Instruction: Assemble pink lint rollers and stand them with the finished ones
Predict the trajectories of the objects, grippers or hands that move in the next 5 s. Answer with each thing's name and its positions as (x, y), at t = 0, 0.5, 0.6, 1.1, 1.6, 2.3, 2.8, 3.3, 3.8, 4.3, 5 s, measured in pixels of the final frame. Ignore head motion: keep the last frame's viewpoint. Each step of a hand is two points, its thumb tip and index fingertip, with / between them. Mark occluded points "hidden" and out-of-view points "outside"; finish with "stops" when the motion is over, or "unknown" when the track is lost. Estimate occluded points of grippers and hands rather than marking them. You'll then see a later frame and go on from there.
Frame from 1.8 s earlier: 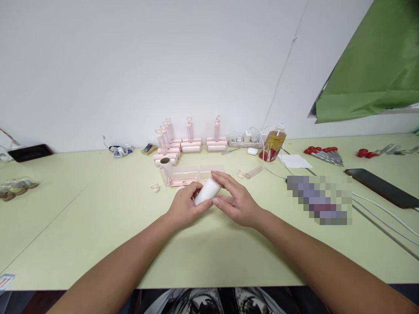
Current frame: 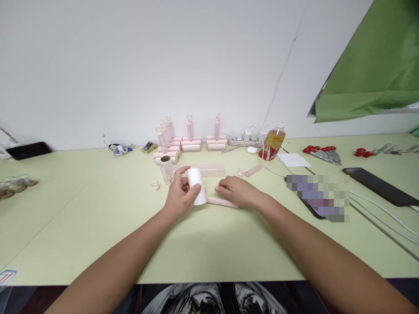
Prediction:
white adhesive paper roll: (196, 186) (197, 187) (197, 186) (197, 185) (200, 180) (203, 181) (205, 182) (204, 178) (194, 176) (198, 180) (211, 206)
round pink end cap: (193, 169) (194, 170) (193, 169) (184, 176) hidden hidden hidden hidden hidden hidden hidden
round pink end cap: hidden hidden hidden hidden hidden (221, 180) (222, 181) (217, 169) (207, 169) (213, 175) (224, 214)
pink roller frame: (221, 201) (221, 201) (221, 201) (221, 201) (221, 201) (221, 201) (221, 201) (221, 201) (216, 200) (236, 186) (233, 203)
left hand: (200, 185)/(191, 170) (201, 185)/(192, 171) (200, 185)/(190, 171) (197, 181)/(182, 176) (191, 174)/(187, 183) (194, 174)/(195, 182) (196, 176)/(199, 181) (193, 174)/(200, 182) (186, 170)/(191, 178) (189, 173)/(194, 181) (207, 188)/(201, 198)
right hand: (216, 188)/(220, 194) (215, 205)/(216, 193) (215, 203)/(218, 194) (216, 207)/(217, 194) (225, 179)/(224, 166) (223, 179)/(212, 170) (223, 176)/(215, 169) (232, 176)/(237, 160) (214, 213)/(208, 198) (231, 171)/(232, 166) (219, 177)/(216, 185)

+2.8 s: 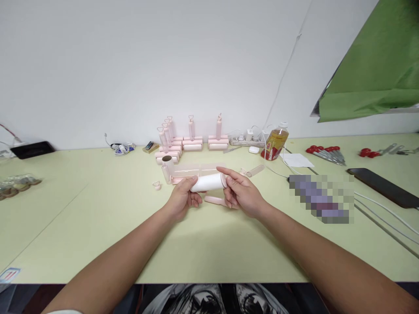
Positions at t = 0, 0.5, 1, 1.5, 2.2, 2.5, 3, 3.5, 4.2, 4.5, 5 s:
white adhesive paper roll: (207, 182) (206, 178) (195, 175) (200, 179) (213, 205) (214, 210) (213, 205) (210, 202) (212, 206) (211, 208) (208, 203)
round pink end cap: hidden hidden hidden hidden hidden hidden (206, 188) (210, 193) (217, 206) (215, 209) (213, 203)
round pink end cap: (224, 181) (219, 169) (209, 169) (215, 175) (226, 215) (226, 223) hidden hidden hidden hidden hidden
pink roller frame: (219, 201) (219, 201) (218, 200) (239, 186) (235, 203) (234, 208) (229, 208) (221, 204) (224, 199) (223, 201) (219, 199)
left hand: (198, 176)/(201, 180) (195, 174)/(201, 182) (187, 170)/(192, 177) (191, 173)/(196, 181) (209, 188)/(203, 198) (213, 194)/(205, 198) (217, 193)/(214, 195) (218, 206)/(215, 194) (226, 220)/(215, 203) (224, 227)/(209, 206) (221, 219)/(204, 203)
right hand: (225, 176)/(217, 169) (234, 176)/(239, 160) (215, 213)/(210, 198) (233, 171)/(235, 166) (221, 177)/(218, 185) (217, 183)/(215, 190) (216, 182)/(217, 191) (218, 186)/(222, 195) (217, 210)/(222, 200) (216, 213)/(220, 202) (214, 207)/(220, 200)

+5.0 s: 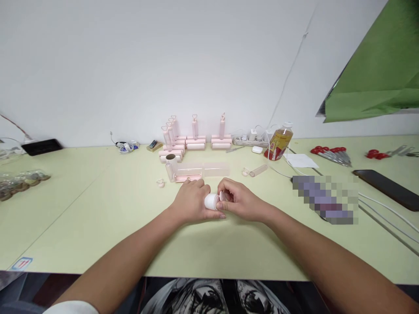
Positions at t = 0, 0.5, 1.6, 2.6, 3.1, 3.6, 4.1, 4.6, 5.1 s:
white adhesive paper roll: (211, 201) (210, 197) (213, 199) (208, 190) (206, 198) (205, 204) stops
round pink end cap: (215, 201) (216, 195) (215, 196) (212, 187) hidden hidden hidden hidden hidden
pink roller frame: (221, 197) (221, 191) (221, 196) (216, 187) (209, 209) stops
clear pink handle tube: (259, 170) (259, 170) (259, 170) (259, 170) (255, 168) (253, 166) (251, 165) (244, 165) (247, 187)
pink plug with hanging loop: (245, 172) (245, 172) (245, 172) (245, 172) (245, 172) (248, 172) (255, 163) (243, 172) (241, 177)
left hand: (223, 217)/(206, 201) (218, 205)/(209, 196) (215, 206)/(211, 196) (215, 194)/(208, 186) (216, 195)/(212, 186) (207, 186)/(208, 179) (210, 191)/(213, 186) stops
right hand: (216, 205)/(222, 198) (212, 209)/(212, 179) (209, 204)/(205, 193) (221, 187)/(215, 178) (246, 174)/(247, 169) (247, 169)/(247, 177) (255, 161)/(252, 167) (243, 167)/(240, 169) (242, 171)/(245, 180)

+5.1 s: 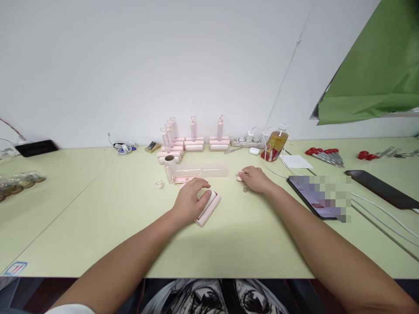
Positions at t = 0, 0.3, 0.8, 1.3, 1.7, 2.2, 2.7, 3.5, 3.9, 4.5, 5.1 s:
clear pink handle tube: (245, 188) (235, 186) (224, 197) (211, 175) (212, 179) (213, 187) (213, 192) (214, 193) (214, 191) (215, 200) (219, 177)
pink plug with hanging loop: (240, 178) (235, 177) (225, 174) (235, 172) (236, 180) (231, 186) (230, 190) (231, 191) (234, 188) (231, 205) hidden
left hand: (208, 192)/(211, 188) (208, 191)/(212, 189) (216, 196)/(217, 193) (198, 175)/(197, 177) (197, 175)/(197, 178) (204, 184)/(197, 187) (213, 196)/(209, 195) (215, 198)/(211, 195) (214, 197)/(210, 192) (215, 208)/(206, 175) (213, 206)/(205, 197)
right hand: (240, 172)/(243, 181) (235, 171)/(238, 180) (230, 170)/(229, 179) (235, 169)/(236, 176) (231, 181)/(231, 177) (229, 188)/(219, 185) (221, 180)/(216, 188) (223, 180)/(221, 189) (231, 174)/(218, 188) (226, 211)/(212, 199) (223, 186)/(222, 181)

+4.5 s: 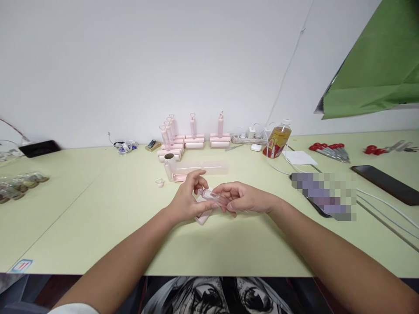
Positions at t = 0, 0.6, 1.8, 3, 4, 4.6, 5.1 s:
white adhesive paper roll: (205, 202) (206, 199) (191, 179) (195, 181) (198, 183) (194, 173) (200, 165)
pink roller frame: (206, 215) (209, 210) (197, 180) (201, 185) (204, 187) (198, 181) (195, 174)
clear pink handle tube: (215, 198) (219, 175) (212, 183) (216, 186) (218, 191) (212, 196) (203, 198)
pink plug with hanging loop: (229, 205) hidden hidden hidden hidden (222, 207) (203, 215)
left hand: (215, 206)/(206, 173) (213, 204)/(206, 195) (189, 171)/(194, 170) (202, 181)/(198, 174) (206, 184)/(202, 176) (211, 185)/(212, 182) (206, 181)/(206, 187)
right hand: (226, 209)/(212, 197) (223, 184)/(223, 178) (219, 190)/(213, 183) (218, 192)/(215, 186) (217, 194)/(213, 189) (212, 190)/(206, 187) (226, 176)/(223, 163)

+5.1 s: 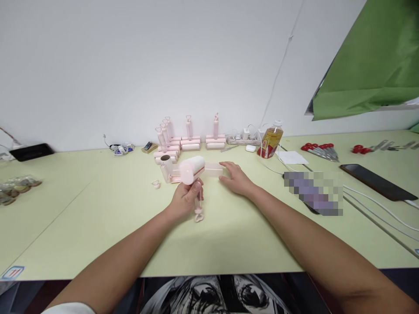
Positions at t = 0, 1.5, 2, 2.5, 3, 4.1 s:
white adhesive paper roll: (194, 166) (215, 175) stops
pink roller frame: (191, 175) (210, 180) stops
clear pink handle tube: (198, 199) (201, 191) (201, 191) (201, 191) (202, 190) (199, 200)
pink plug with hanging loop: (199, 215) hidden hidden hidden hidden (186, 218)
translucent pink roller cover: (213, 169) (222, 164) (221, 164) (219, 167) (218, 172) (217, 174)
right hand: (221, 177)/(219, 164) (233, 171)/(231, 159) (231, 172)/(229, 160) (228, 177)/(224, 162) (227, 178)/(223, 164) (214, 158)/(214, 155)

